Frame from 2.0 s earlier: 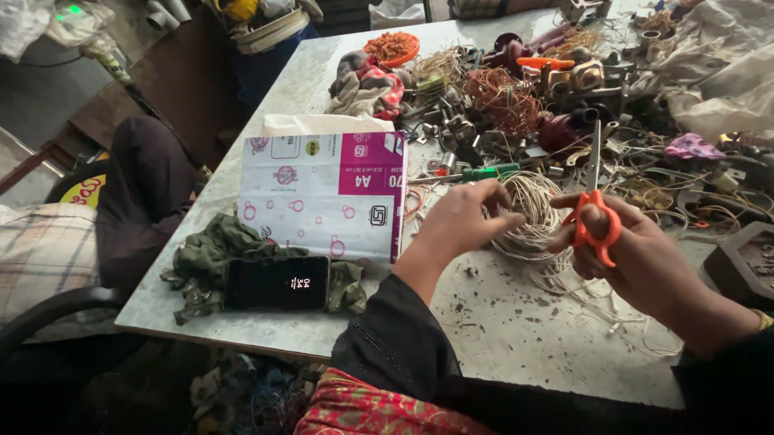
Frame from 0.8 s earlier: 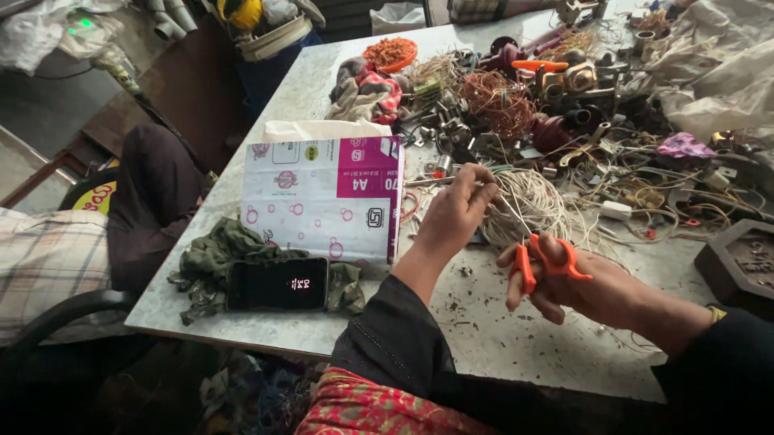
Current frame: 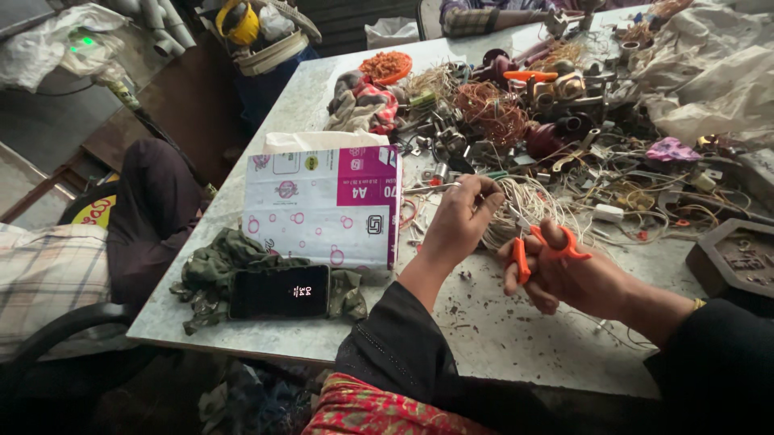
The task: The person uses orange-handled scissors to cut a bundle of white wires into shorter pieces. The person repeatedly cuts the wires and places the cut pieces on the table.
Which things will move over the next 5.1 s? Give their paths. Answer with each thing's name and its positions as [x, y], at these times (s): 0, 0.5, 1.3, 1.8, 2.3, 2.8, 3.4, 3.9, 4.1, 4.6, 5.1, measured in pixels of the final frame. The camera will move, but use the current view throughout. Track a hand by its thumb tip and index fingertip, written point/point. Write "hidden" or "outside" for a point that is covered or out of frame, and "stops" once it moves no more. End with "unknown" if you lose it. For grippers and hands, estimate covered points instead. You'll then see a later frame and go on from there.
orange-handled scissors: [528, 234] [531, 233] [537, 233] [558, 214] [605, 185] [597, 187] [568, 197] [553, 203] [549, 202] [520, 244] [523, 239]
bundle of white wires: [525, 217] [524, 216] [515, 220] [514, 223] [529, 228] [519, 214] [477, 201] [491, 234] [496, 234] [489, 231] [490, 229]
left hand: [501, 196]/[494, 193] [503, 194]/[495, 188] [470, 184]/[471, 178] [509, 232]/[504, 216] [533, 264]/[518, 207] [524, 231]/[512, 198] [458, 176]/[451, 167] [492, 209]/[488, 202] [505, 231]/[509, 217] [493, 199]/[486, 195] [480, 179]/[470, 182]
right hand: [552, 218]/[502, 260] [550, 215]/[509, 263] [541, 238]/[523, 251] [569, 209]/[533, 231] [589, 192]/[569, 183] [583, 196]/[563, 189] [544, 221]/[538, 200] [549, 225]/[544, 187] [550, 232]/[543, 190] [528, 248]/[502, 264] [547, 230]/[504, 270]

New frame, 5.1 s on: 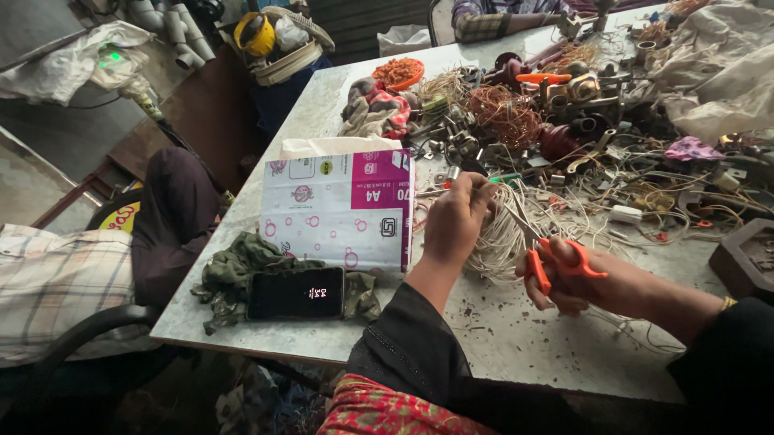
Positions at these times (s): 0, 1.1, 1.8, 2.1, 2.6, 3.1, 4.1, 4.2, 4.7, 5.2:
orange-handled scissors: [539, 243] [547, 233] [569, 212] [581, 206] [550, 235] [538, 241] [541, 234] [546, 231] [562, 223] [641, 171]
bundle of white wires: [505, 233] [508, 239] [519, 240] [519, 240] [524, 236] [525, 237] [515, 240] [514, 241] [513, 244] [548, 236]
left hand: [495, 184]/[484, 187] [524, 197]/[516, 193] [501, 187]/[495, 184] [504, 203]/[508, 184] [517, 220]/[515, 213] [514, 214]/[508, 204] [523, 205]/[521, 195] [515, 196]/[515, 191] [505, 223]/[477, 224] [563, 276]/[527, 220]
right hand: [563, 233]/[521, 275] [580, 222]/[521, 268] [570, 213]/[549, 227] [600, 207]/[560, 222] [574, 231]/[528, 260] [561, 232]/[517, 273] [567, 223]/[525, 266] [555, 235]/[528, 250] [579, 228]/[541, 244] [638, 183]/[608, 186]

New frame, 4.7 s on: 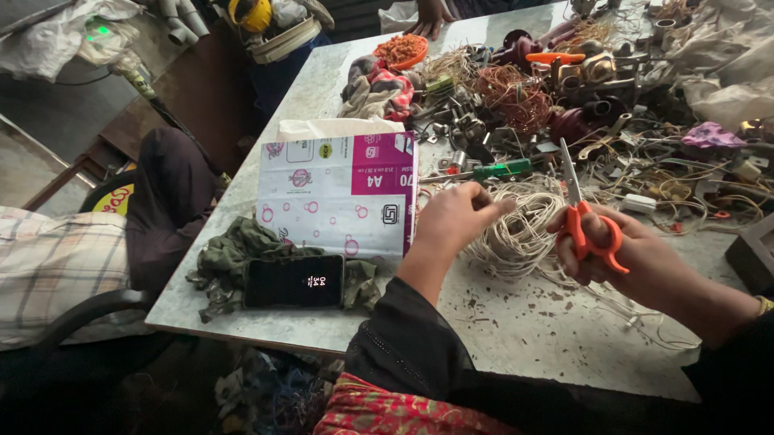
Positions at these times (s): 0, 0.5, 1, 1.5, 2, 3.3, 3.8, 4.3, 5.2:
orange-handled scissors: [578, 209] [668, 154] [687, 142] [643, 162] [647, 156] [550, 260] [550, 181] [579, 184] [572, 224]
bundle of white wires: [522, 231] [561, 223] [540, 180] [535, 175] [541, 205] [411, 30] [451, 165] [465, 266] [464, 256]
left hand: [515, 209]/[485, 209] [575, 265]/[539, 206] [520, 168]/[508, 124] [516, 158]/[509, 116] [567, 237]/[515, 170] [370, 30]/[346, 10] [409, 181]/[396, 156] [439, 257]/[397, 220] [513, 254]/[519, 243]
right hand: [596, 215]/[553, 231] [664, 167]/[630, 170] [684, 146]/[643, 160] [627, 169]/[606, 180] [629, 166]/[611, 171] [544, 272]/[513, 260] [535, 187]/[534, 182] [567, 193]/[548, 188] [565, 240]/[541, 236]

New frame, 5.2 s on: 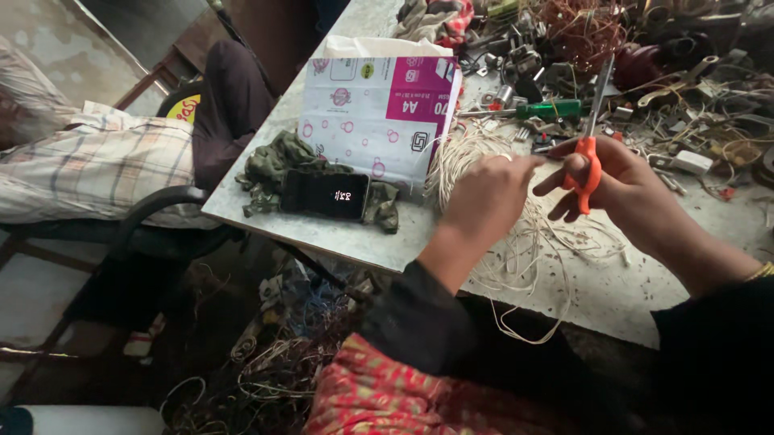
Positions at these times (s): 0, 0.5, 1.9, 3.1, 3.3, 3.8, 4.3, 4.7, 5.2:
orange-handled scissors: [588, 145] [560, 169] [531, 188] [547, 185] [545, 183] [544, 178] [550, 167] stops
bundle of white wires: [478, 175] [479, 171] [481, 182] [505, 187] [503, 186] [494, 191] [498, 193] [496, 189] [493, 183]
left hand: [526, 176]/[534, 167] [517, 164]/[513, 159] [500, 143]/[500, 139] [516, 120]/[515, 105] [514, 112]/[508, 97] [513, 114]/[511, 103] [521, 120]/[520, 110] [508, 110]/[511, 91] [470, 113]/[465, 98]
right hand: [574, 158]/[556, 158] [550, 181]/[534, 176] [541, 190]/[515, 216] [542, 191]/[524, 209] [542, 188]/[525, 208] [559, 177]/[523, 204] [550, 171]/[531, 196] [555, 179]/[536, 199] [551, 180]/[532, 195]

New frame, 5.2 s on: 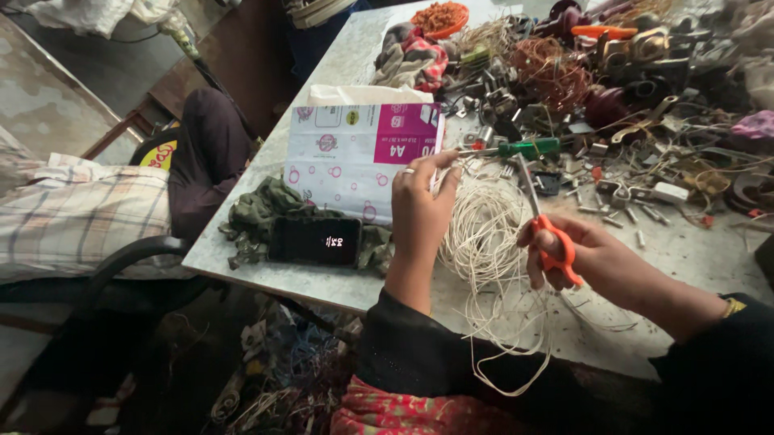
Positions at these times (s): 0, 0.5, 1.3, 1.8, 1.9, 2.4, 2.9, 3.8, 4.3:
orange-handled scissors: [541, 222] [585, 190] [539, 235] [560, 210] [550, 218] [557, 208] [598, 165] [568, 196] [535, 230]
bundle of white wires: [486, 232] [486, 232] [498, 222] [469, 241] [472, 238] [467, 228] [433, 234] [474, 231] [481, 234]
left hand: [457, 168]/[451, 154] [450, 237]/[415, 216] [486, 254]/[473, 224] [438, 251]/[441, 217] [450, 257]/[442, 220] [456, 260]/[429, 213] [404, 251]/[393, 215] [437, 247]/[427, 212] [478, 248]/[419, 206]
right hand: [541, 232]/[522, 245] [567, 201]/[552, 202] [527, 268]/[517, 219] [539, 241]/[541, 207] [535, 239]/[534, 210] [538, 234]/[544, 198] [578, 194]/[591, 165] [544, 225]/[542, 200] [538, 251]/[533, 219]

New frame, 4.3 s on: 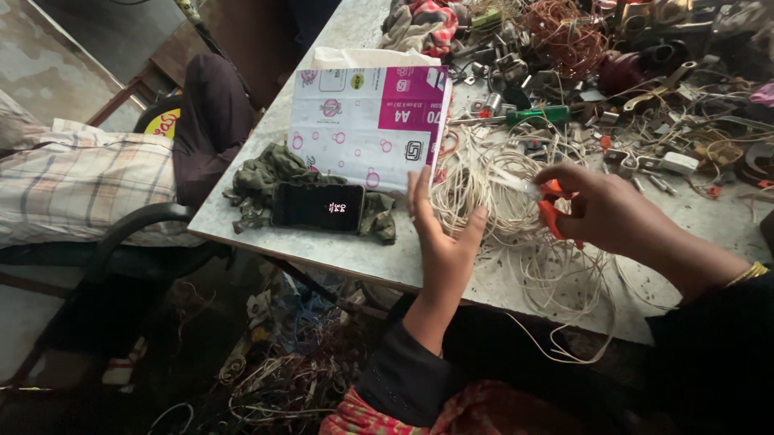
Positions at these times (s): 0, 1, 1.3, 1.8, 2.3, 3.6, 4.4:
orange-handled scissors: [542, 195] [540, 200] [555, 193] [557, 185] [538, 198] [532, 228] [518, 240]
bundle of white wires: [486, 196] [507, 213] [504, 210] [501, 202] [501, 206] [515, 206] [526, 211]
left hand: [483, 210]/[425, 168] [507, 212]/[510, 202] [507, 211]/[505, 200] [533, 227]/[530, 200] [507, 209]/[503, 200] [482, 204]/[479, 193] [489, 215]/[489, 202]
right hand: [544, 215]/[540, 184] [548, 227]/[533, 188] [547, 220]/[539, 175] [547, 213]/[543, 171] [536, 224]/[534, 193] [522, 248]/[510, 245] [526, 233]/[498, 269]

